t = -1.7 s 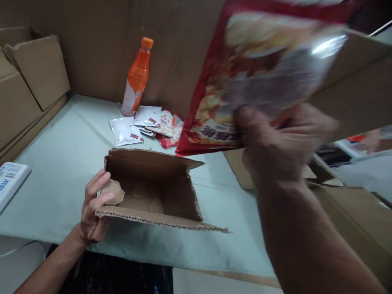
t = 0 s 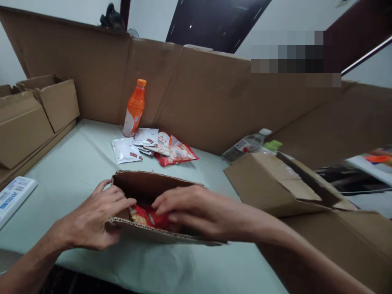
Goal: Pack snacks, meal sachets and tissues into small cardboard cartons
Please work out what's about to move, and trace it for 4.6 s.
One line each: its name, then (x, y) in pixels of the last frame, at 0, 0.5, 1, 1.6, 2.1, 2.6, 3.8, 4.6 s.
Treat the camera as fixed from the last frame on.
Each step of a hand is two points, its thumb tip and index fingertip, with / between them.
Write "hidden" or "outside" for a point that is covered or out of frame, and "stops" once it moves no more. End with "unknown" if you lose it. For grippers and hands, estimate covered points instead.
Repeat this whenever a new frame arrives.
red snack bag: (149, 217) (158, 213) stops
white meal sachet: (126, 150) (127, 151) (157, 137) (156, 189) (147, 200) (151, 201) stops
white meal sachet: (146, 136) (146, 136) (146, 136) (146, 136) (146, 136) (144, 136) (219, 150) (145, 194)
left hand: (114, 226)/(137, 209) (118, 210)/(134, 212) (117, 223)/(136, 210) (119, 223)/(133, 207) (119, 223)/(132, 211) (120, 208)/(131, 210) (120, 223)/(132, 211) (125, 222)/(132, 211)
right hand: (170, 213)/(159, 222) (135, 159)/(140, 157) (170, 146)/(175, 142) (191, 193)/(176, 194) (171, 199)/(163, 206) (152, 148)/(145, 143) (218, 168)/(220, 172) (170, 193)/(162, 195)

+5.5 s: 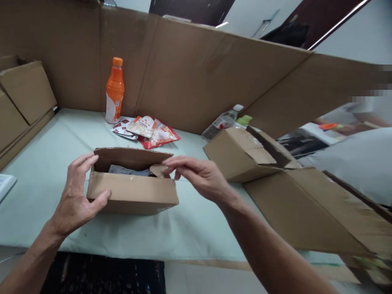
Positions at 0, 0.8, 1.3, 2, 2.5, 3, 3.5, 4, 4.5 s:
small cardboard carton: (134, 184) (130, 182) (252, 210) (274, 204) stops
small cardboard carton: (9, 118) (9, 118) (9, 118) (9, 118) (9, 118) (51, 150) (133, 177) (133, 173) (129, 187)
red snack bag: (162, 135) (162, 135) (162, 135) (162, 135) (162, 135) (162, 135) (162, 135) (181, 134) hidden
left hand: (106, 187)/(101, 159) (104, 182)/(113, 170) (131, 195)/(137, 180) (120, 200)/(126, 191) outside (35, 154)/(41, 148) (93, 185)/(108, 187) (94, 188)/(110, 185) outside/(216, 221)
right hand: (176, 164)/(163, 163) (151, 205)/(137, 178) (278, 236)/(276, 213) (267, 207)/(282, 192) (135, 196)/(131, 182) (136, 190)/(134, 178) (171, 146)/(170, 147) (186, 132)/(188, 134) unknown

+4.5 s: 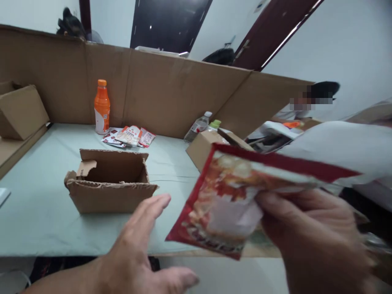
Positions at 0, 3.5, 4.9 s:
small cardboard carton: (111, 183) hidden (119, 190)
orange and white snack pouch: (129, 135) (110, 185) (105, 181)

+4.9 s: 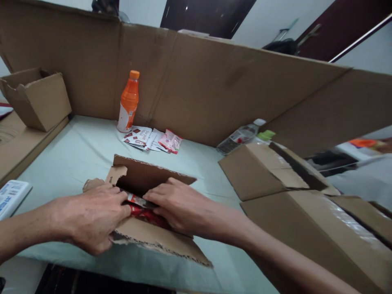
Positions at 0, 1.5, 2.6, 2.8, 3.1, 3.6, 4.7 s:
small cardboard carton: (150, 208) (150, 212) (145, 216) (146, 216) (148, 213) (147, 211) (153, 214)
white meal sachet: (138, 136) (190, 164) (170, 184) (157, 190) (132, 190) (135, 193) hidden
left hand: (112, 233)/(124, 222) (111, 233)/(121, 224) (118, 248)/(127, 222) (116, 243)/(127, 221) (114, 244)/(121, 223) (115, 238)/(124, 219) (110, 197)/(116, 177)
right hand: (158, 202)/(150, 206) (230, 179)/(216, 176) (207, 199)/(188, 195) (199, 198)/(180, 199) (162, 194)/(152, 196) (156, 190)/(151, 194) (180, 233)/(173, 192)

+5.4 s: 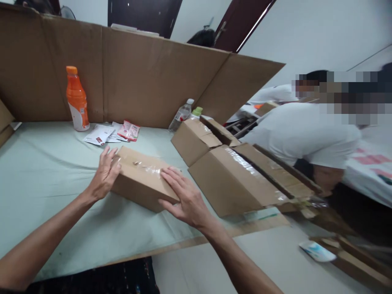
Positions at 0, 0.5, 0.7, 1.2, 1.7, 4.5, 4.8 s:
small cardboard carton: (142, 178) (177, 142) stops
black smartphone: hidden hidden outside outside hidden (79, 187) (76, 188)
left hand: (120, 166)/(118, 151) (115, 199)/(120, 186) (99, 227)/(107, 211) outside unknown
right hand: (161, 197)/(158, 173) (180, 148)/(189, 142) (149, 158)/(153, 149) (100, 226)/(95, 220) (96, 224)/(91, 219) (97, 183)/(94, 180) (96, 184)/(93, 180)

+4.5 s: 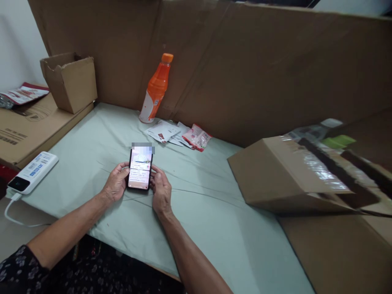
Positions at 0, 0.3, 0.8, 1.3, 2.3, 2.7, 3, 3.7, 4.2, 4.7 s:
black smartphone: (140, 168) (137, 168) (86, 154) (9, 134) (9, 134) hidden hidden hidden hidden hidden
small cardboard carton: (71, 82) (71, 82) (71, 82) (71, 82) (176, 198) (174, 179) (168, 189) (169, 180) stops
pink snack packet: (197, 137) (197, 137) (197, 137) (197, 137) (197, 137) (197, 137) (198, 131) (247, 210) (225, 224) (288, 165)
right hand: (156, 172)/(149, 167) (157, 172)/(149, 166) (158, 173)/(149, 170) (157, 173)/(147, 173) (217, 181)/(201, 171) (212, 149)/(187, 153) (197, 140)/(200, 135) (256, 188)/(247, 189) (223, 215)/(222, 209) (324, 178)/(300, 165)

